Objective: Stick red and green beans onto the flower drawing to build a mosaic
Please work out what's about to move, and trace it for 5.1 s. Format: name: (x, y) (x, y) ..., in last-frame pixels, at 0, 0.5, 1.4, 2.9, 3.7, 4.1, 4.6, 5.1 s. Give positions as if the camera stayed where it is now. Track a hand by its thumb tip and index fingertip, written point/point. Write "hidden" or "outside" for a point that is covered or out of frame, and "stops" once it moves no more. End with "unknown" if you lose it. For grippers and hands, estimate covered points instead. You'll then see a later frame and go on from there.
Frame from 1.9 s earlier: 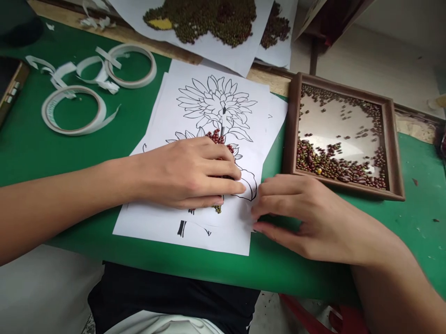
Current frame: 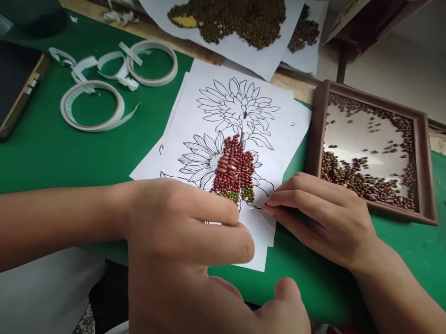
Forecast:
small dark red bean: (265, 204) (264, 205) (277, 225) hidden hidden hidden hidden hidden
left hand: (205, 270)/(223, 274) (244, 266)/(266, 250) (270, 224)/(272, 225) (229, 199)/(233, 206) (223, 193)/(232, 204) (222, 193)/(227, 202) stops
right hand: (272, 203)/(265, 206) (272, 203)/(264, 206) (279, 217)/(276, 229) (284, 220)/(266, 212) (298, 237)/(304, 245) (296, 231)/(304, 243) (285, 217)/(268, 215) (283, 213)/(260, 184)

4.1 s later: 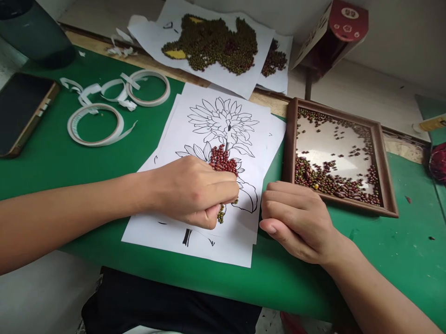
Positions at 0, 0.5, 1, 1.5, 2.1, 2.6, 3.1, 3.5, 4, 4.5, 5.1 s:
left hand: (209, 195)/(214, 203) (211, 196)/(213, 202) (209, 197)/(212, 203) (208, 197)/(210, 203) (211, 194)/(213, 202) (224, 188)/(226, 193) (234, 189)/(233, 196) (241, 194)/(235, 199) (240, 201)/(230, 201) (238, 205)/(228, 204) (221, 195)/(220, 199)
right hand: (264, 221)/(277, 234) (258, 212)/(248, 213) (259, 209)/(239, 185) (258, 206)/(238, 187) (316, 175)/(273, 170) (253, 198)/(240, 190) (248, 200)/(242, 203) (249, 204)/(245, 206) (246, 208)/(241, 209) (247, 211)/(244, 213) (246, 202)/(243, 206)

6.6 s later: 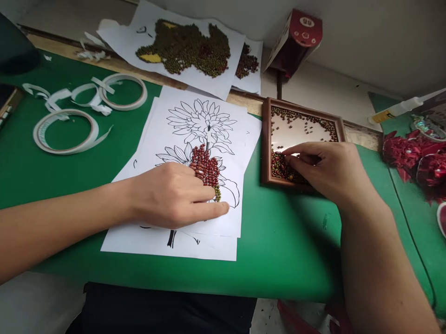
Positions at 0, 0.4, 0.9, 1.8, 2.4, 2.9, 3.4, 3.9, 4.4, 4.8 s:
small green bean: hidden (280, 155) (289, 150) (295, 142) (294, 142) (241, 178) (219, 194) (216, 194) (214, 194) (212, 194)
left hand: (206, 201)/(219, 208) (204, 199)/(207, 206) (203, 196)/(209, 201) (209, 217)/(222, 210) (208, 196)/(221, 194) (205, 183)/(220, 183) (204, 192)/(209, 199) (202, 186)/(211, 198) (201, 183)/(211, 194) (201, 183)/(209, 194)
right hand: (291, 157)/(284, 157) (287, 158)/(281, 157) (294, 151)/(292, 149) (299, 146)/(294, 142) (297, 146)/(294, 143) (246, 175)/(244, 178) (227, 192)/(223, 194) (221, 189)/(218, 193) (220, 191)/(214, 194) (219, 191)/(210, 194)

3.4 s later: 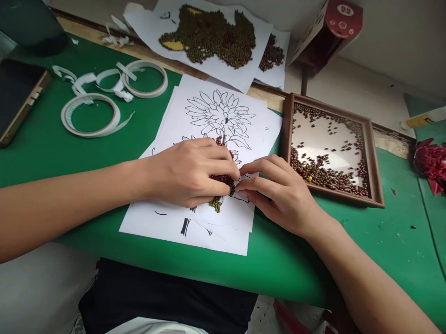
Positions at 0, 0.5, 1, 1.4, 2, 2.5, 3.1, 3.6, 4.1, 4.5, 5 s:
left hand: (221, 185)/(224, 193) (219, 180)/(226, 193) (218, 176)/(227, 189) (218, 176)/(225, 188) (218, 188)/(226, 196) (222, 191)/(228, 198) (218, 185)/(226, 195) (219, 185)/(226, 195) (220, 184)/(229, 195) (217, 186)/(230, 196) (222, 189)/(229, 196)
right hand: (243, 187)/(240, 189) (238, 184)/(234, 187) (237, 186)/(231, 189) (236, 186)/(227, 188) (255, 179)/(242, 180) (272, 168)/(258, 168) (267, 170)/(256, 167) (269, 170)/(258, 172) (266, 171)/(255, 171) (266, 174)/(254, 176) (251, 193)/(237, 194)

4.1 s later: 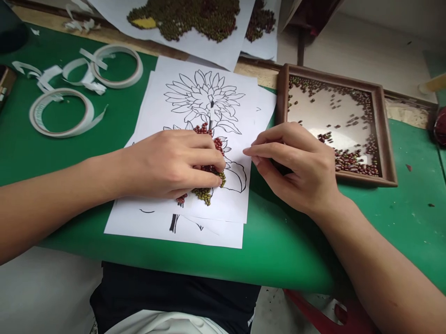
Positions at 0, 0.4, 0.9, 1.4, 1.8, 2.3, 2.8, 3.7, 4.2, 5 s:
small green bean: hidden hidden hidden hidden hidden hidden hidden (290, 128) (274, 140) hidden
left hand: (206, 175)/(219, 186) (204, 178)/(219, 187) (209, 180)/(219, 187) (213, 199)/(243, 175) (210, 219)/(245, 182) (211, 181)/(234, 162) (204, 146)/(216, 134) (208, 164)/(217, 164) (214, 163)/(227, 165) (213, 153)/(217, 160)
right hand: (256, 156)/(243, 156) (256, 159)/(243, 162) (241, 182)/(227, 184) (250, 168)/(240, 172) (284, 138)/(266, 141) (283, 132)/(273, 118) (290, 127)/(280, 110) (298, 126)/(286, 131) (281, 139)/(273, 141) (230, 165)/(218, 166)

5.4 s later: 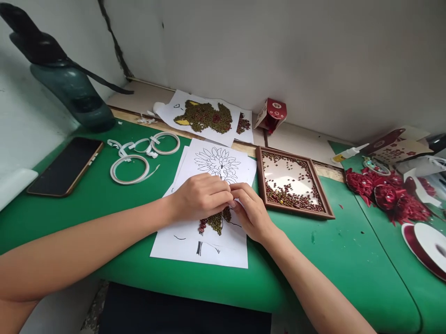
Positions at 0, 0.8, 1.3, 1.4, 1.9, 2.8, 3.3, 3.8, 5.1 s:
left hand: (230, 199)/(228, 201) (233, 193)/(234, 200) (240, 200)/(235, 200) (240, 200)/(236, 200) (231, 204)/(234, 200) (250, 201)/(263, 197) (242, 200)/(253, 201) (239, 199)/(250, 203) (244, 205)/(249, 206)
right hand: (232, 202)/(227, 202) (241, 199)/(239, 199) (238, 203)/(229, 204) (237, 203)/(230, 203) (238, 212)/(229, 213) (247, 198)/(244, 202) (243, 202)/(236, 204) (242, 202)/(232, 204) (243, 203)/(238, 208)

